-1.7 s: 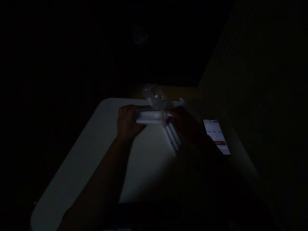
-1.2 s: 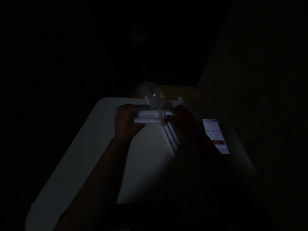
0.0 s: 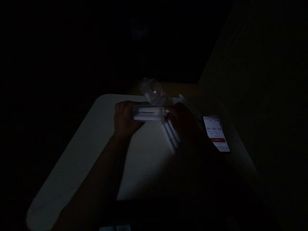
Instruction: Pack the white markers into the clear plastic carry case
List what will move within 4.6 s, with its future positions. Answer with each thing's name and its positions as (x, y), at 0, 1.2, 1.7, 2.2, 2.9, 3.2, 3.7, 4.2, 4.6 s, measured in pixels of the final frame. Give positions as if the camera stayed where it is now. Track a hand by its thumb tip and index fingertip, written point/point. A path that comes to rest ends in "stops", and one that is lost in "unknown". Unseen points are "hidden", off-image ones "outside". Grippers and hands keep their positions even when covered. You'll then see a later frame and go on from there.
white marker: (175, 132) (175, 132) (176, 130) (177, 126) (184, 116) (187, 115) (200, 100) (192, 104) (183, 110)
right hand: (171, 114)/(163, 111) (174, 115)/(170, 108) (174, 121)/(174, 122) (171, 122)/(173, 117) (183, 117)/(179, 111) (186, 116)/(182, 113) (211, 100)/(204, 100) (201, 104)/(197, 103) (190, 109)/(187, 109)

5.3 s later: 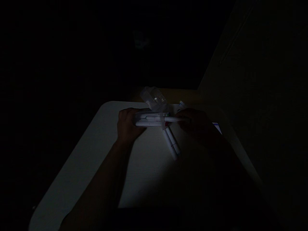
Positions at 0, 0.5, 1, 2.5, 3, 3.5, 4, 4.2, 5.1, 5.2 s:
white marker: (165, 119) (158, 119) (155, 119) hidden hidden hidden hidden hidden hidden hidden
white marker: (173, 141) (173, 141) (173, 141) (181, 132) (187, 123) (187, 118) (185, 122) (183, 122) (164, 122) (161, 121)
right hand: (180, 122)/(173, 118) (177, 120)/(170, 116) (174, 121)/(166, 118) (174, 127)/(174, 123) (188, 121)/(186, 120) (197, 115)/(196, 116) (189, 121)/(187, 121) (188, 122)/(184, 121) (178, 125)/(169, 119) (177, 123)/(168, 119)

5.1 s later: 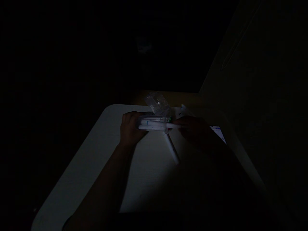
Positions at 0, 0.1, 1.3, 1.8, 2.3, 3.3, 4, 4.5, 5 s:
white marker: (166, 125) (163, 125) (155, 122) hidden hidden hidden hidden hidden hidden
white marker: (172, 148) (172, 148) (172, 148) (173, 148) (180, 144) (190, 110) (190, 112) (184, 113) (168, 115)
right hand: (180, 128)/(171, 123) (180, 127)/(170, 123) (176, 122)/(170, 124) (169, 146)/(172, 142) (172, 144)/(173, 137) (201, 107)/(199, 106) (199, 108)/(197, 108) (194, 112)/(192, 110) (186, 116)/(178, 112)

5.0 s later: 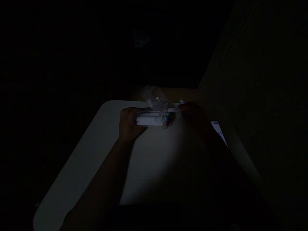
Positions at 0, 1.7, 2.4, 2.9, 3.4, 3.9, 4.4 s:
white marker: hidden hidden (192, 112) (199, 107) (195, 108) (174, 111) (168, 113)

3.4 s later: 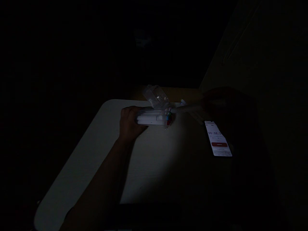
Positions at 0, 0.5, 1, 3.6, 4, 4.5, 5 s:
white marker: (198, 106) (176, 110) (170, 111) (159, 111) stops
white marker: hidden hidden hidden hidden (191, 117) (192, 119) (196, 107)
right hand: (203, 101)/(201, 96) (189, 109)/(184, 110) (185, 113)/(178, 108) unknown

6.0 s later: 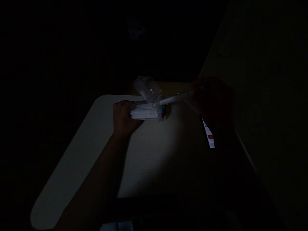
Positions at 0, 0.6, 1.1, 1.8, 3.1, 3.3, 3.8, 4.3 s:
white marker: (179, 96) (163, 105) (162, 105) (163, 106) (154, 106) (153, 106) (153, 106) (150, 106)
right hand: (194, 89)/(191, 84) (175, 106)/(170, 103) (173, 107)/(168, 103) (173, 108)/(168, 102) (174, 107)/(167, 107) (173, 107)/(166, 107) (171, 108)/(165, 106) (169, 110)/(163, 109)

